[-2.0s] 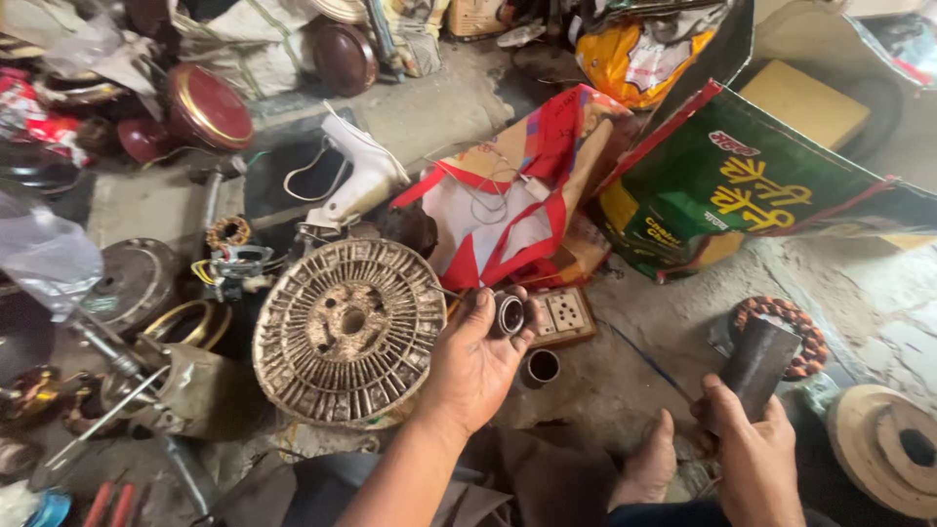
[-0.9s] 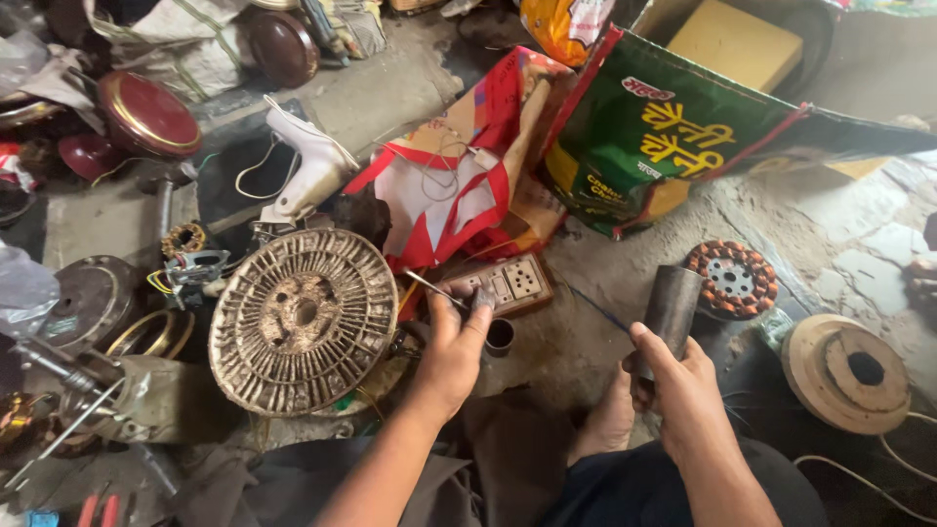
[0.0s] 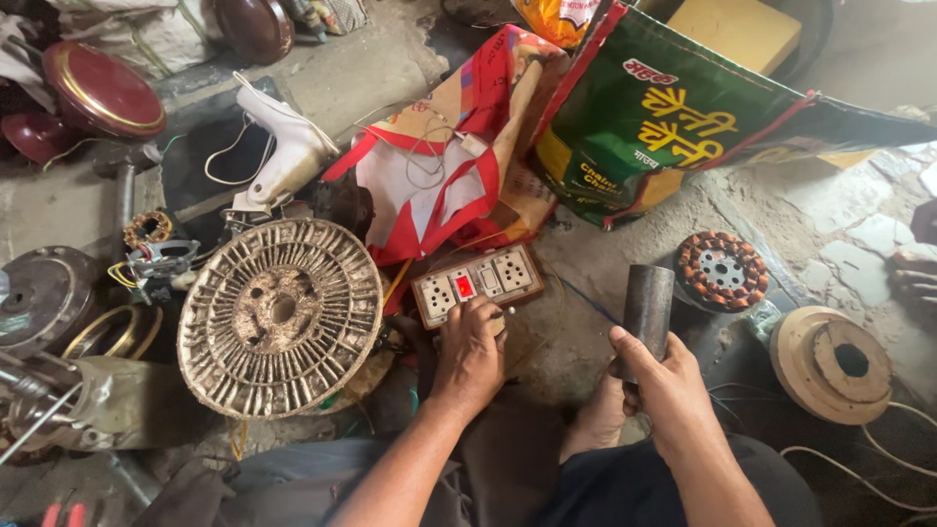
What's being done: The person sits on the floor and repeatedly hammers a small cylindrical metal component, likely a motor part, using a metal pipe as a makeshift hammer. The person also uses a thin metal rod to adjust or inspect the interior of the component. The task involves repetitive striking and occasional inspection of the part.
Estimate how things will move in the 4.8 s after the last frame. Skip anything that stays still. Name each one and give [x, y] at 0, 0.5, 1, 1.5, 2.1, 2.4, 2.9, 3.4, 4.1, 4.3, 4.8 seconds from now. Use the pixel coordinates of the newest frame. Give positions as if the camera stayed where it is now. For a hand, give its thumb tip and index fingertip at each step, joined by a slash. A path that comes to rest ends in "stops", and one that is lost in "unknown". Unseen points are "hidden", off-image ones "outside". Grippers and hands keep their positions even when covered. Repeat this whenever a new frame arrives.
dark metal pipe: [644, 322] [550, 291] [546, 292] [752, 373] [587, 378] [588, 355] [736, 397] [587, 331] [600, 358] [636, 376] [629, 320]
thin metal rod: [501, 313] [501, 323] [500, 330] [507, 328] [513, 344] [508, 339] [510, 333] [507, 341] [520, 336] [521, 326] [514, 318]
left hand: [501, 336]/[495, 306] [507, 340]/[502, 324] [509, 331]/[498, 317] [507, 332]/[493, 322] [508, 333]/[494, 312] [508, 332]/[495, 319] [513, 328]/[500, 316] [510, 336]/[501, 323] [516, 330]/[505, 319] [517, 330]/[506, 319] [510, 320]/[497, 305]
right hand: [620, 332]/[625, 344] [511, 331]/[536, 305] [512, 338]/[534, 316] [558, 376]/[584, 353] [526, 376]/[561, 333] [547, 371]/[582, 330] [578, 387]/[599, 349] [602, 364]/[591, 347] [548, 366]/[575, 337] [553, 383]/[604, 342] [573, 336]/[600, 321]

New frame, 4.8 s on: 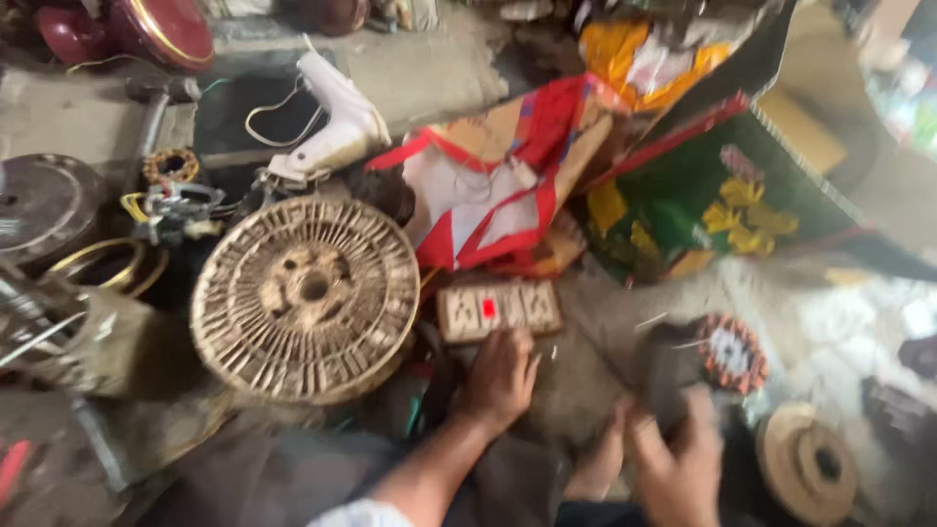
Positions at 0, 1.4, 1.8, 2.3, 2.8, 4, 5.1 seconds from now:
dark metal pipe: [669, 381] [645, 373] [627, 378] [654, 399] stops
small cylindrical metal component: hidden [509, 346] [525, 358] [548, 392] [535, 398] [594, 412] [564, 414]
thin metal rod: [543, 353] hidden [462, 342] [467, 359] [471, 359] [485, 367] [474, 366]
left hand: [537, 354]/[530, 337] [482, 337]/[499, 331] [513, 356]/[505, 346] [532, 380]/[518, 370] [496, 367]/[524, 359] [501, 374]/[510, 354] [489, 365]/[495, 344]
right hand: [608, 384]/[633, 374] [625, 380]/[664, 369] [623, 387]/[652, 382] [544, 436]/[556, 395] [533, 436]/[550, 411] [632, 440]/[590, 384] [585, 440]/[579, 408]

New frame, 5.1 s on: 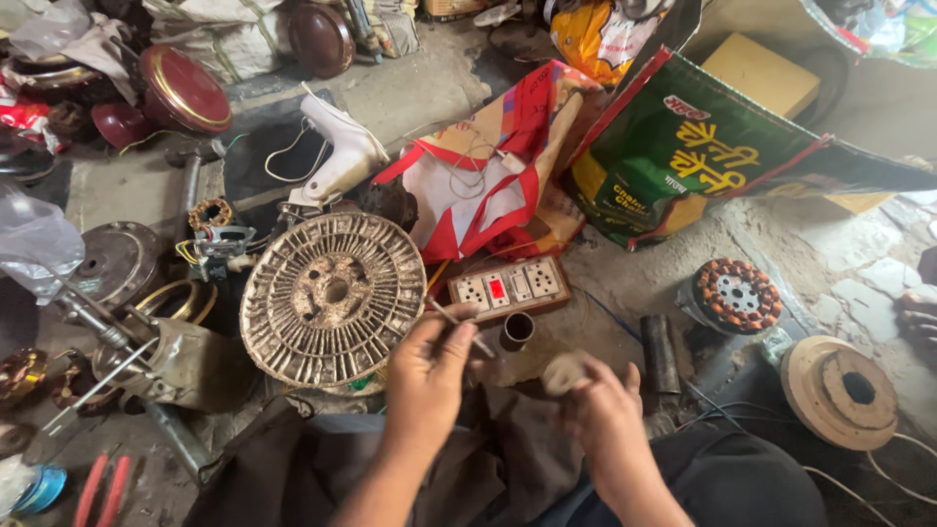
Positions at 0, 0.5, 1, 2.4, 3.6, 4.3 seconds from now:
dark metal pipe: [659, 354] [659, 354] [659, 354] [722, 457] [783, 381] [766, 388]
thin metal rod: [460, 328] [529, 368] [600, 312] [701, 368] [700, 368] [703, 376]
left hand: [471, 325]/[477, 307] [521, 353]/[524, 356] [598, 320]/[587, 315] [682, 372]/[679, 368] [682, 376]/[678, 368] [682, 382]/[677, 375]
right hand: [585, 395]/[581, 369] [561, 398]/[563, 374] [643, 314]/[651, 286] [711, 469]/[734, 437] [753, 387]/[820, 370] [737, 394]/[795, 365]

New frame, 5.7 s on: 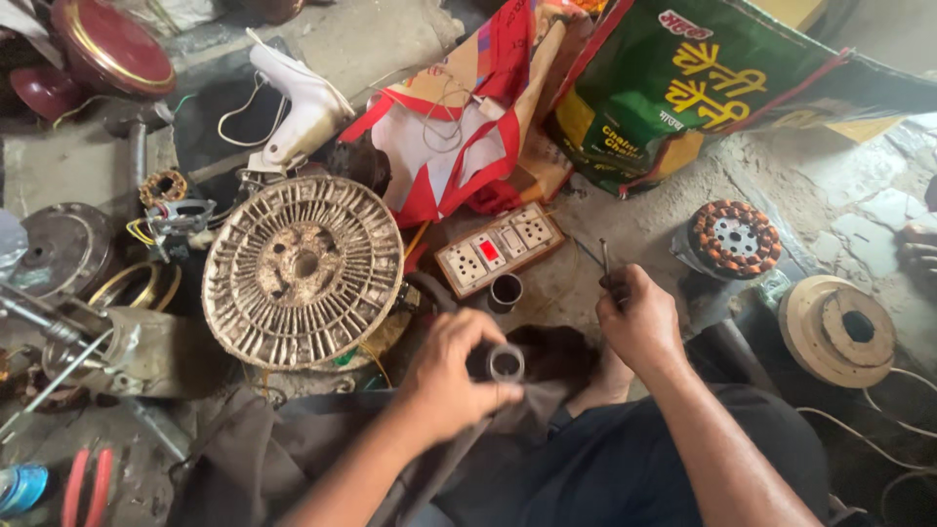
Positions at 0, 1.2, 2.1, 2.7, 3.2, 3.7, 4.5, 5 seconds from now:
small cylindrical metal component: [501, 363] [506, 290] [501, 289] [498, 290] [467, 270] [429, 246] [256, 238] [407, 254]
thin metal rod: [606, 268] [549, 279] [542, 280] [584, 254] [557, 346] [536, 343] [492, 355] [590, 351]
left hand: [511, 392]/[497, 346] [527, 306]/[503, 275] [515, 308]/[504, 267] [513, 302]/[493, 265] [445, 255]/[491, 258] [404, 228]/[443, 247] [223, 217]/[269, 214] [385, 226]/[419, 234]
right hand: [608, 301]/[611, 285] [530, 298]/[523, 288] [535, 291]/[527, 297] [578, 266]/[568, 257] [553, 311]/[553, 281] [575, 358]/[571, 357] [512, 358]/[507, 349] [583, 357]/[592, 339]

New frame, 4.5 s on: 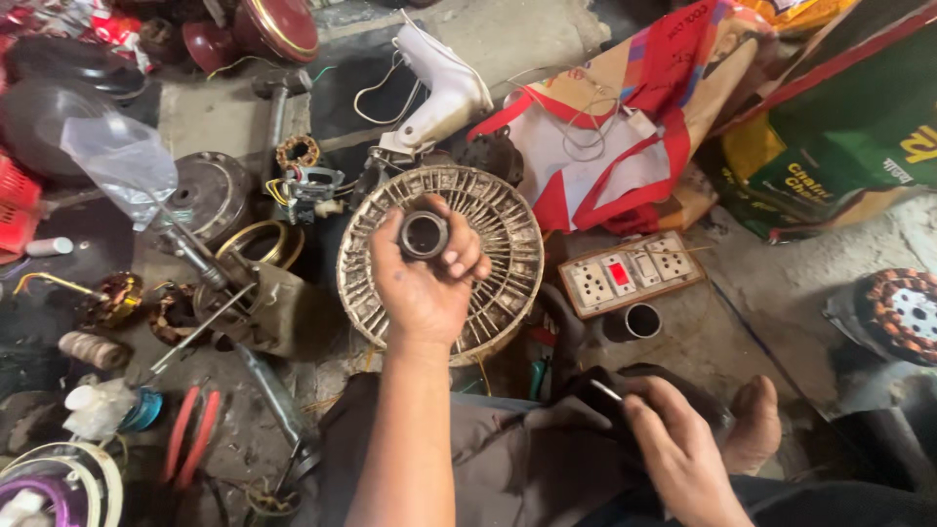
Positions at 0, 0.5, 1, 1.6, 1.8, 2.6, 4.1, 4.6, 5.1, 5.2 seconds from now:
small cylindrical metal component: [423, 236] [564, 276] [603, 304] [571, 278] [571, 259] [603, 284] [645, 313] stops
thin metal rod: [609, 392] [708, 406] [615, 377] [722, 392] [703, 391] [617, 385] [733, 318] [674, 307] [671, 315] [669, 316]
dark brown cloth: [520, 454] [520, 454] [589, 407] [623, 406] [590, 443] [621, 410] stops
left hand: [396, 209]/[441, 213] [546, 242]/[582, 257] [599, 291]/[623, 291] [550, 237]/[589, 252] [542, 232]/[582, 243] [597, 251]/[611, 261] [658, 338]/[653, 292] [655, 334]/[643, 293] [654, 338]/[651, 294] [650, 341]/[655, 296]
right hand: [636, 400]/[626, 388] [699, 411]/[709, 392] [632, 390]/[610, 318] [648, 371]/[645, 337] [675, 391]/[678, 358] [625, 349]/[608, 289] [697, 311]/[700, 309] [678, 310]/[687, 276] [679, 318]/[689, 282] [678, 318]/[691, 285]

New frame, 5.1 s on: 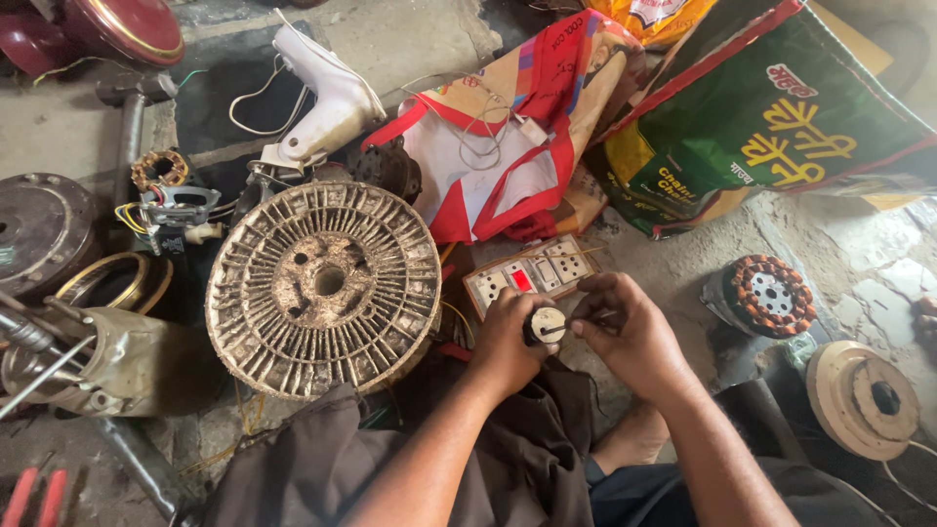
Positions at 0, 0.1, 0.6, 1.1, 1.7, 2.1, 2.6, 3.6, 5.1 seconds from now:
small cylindrical metal component: [545, 326] [545, 327] [544, 328] [569, 324] [590, 327] [606, 325] [595, 317] [594, 320] [554, 327]
thin metal rod: [568, 325] [566, 326] [569, 322] [644, 288] [637, 324] [664, 324] [658, 333] hidden hidden
left hand: [555, 348]/[549, 305] [552, 351]/[553, 307] [548, 350]/[553, 306] [573, 359]/[574, 298] [591, 332]/[599, 308] [606, 363]/[610, 297] [592, 346]/[602, 289] [589, 350]/[601, 294] [557, 344]/[562, 302]
right hand: [575, 328]/[582, 291] [574, 327]/[583, 293] [573, 323]/[589, 300] [621, 298]/[658, 249] [630, 318]/[632, 296] [646, 316]/[664, 296] [649, 323]/[663, 301] [612, 349]/[602, 323] [570, 332]/[558, 300]

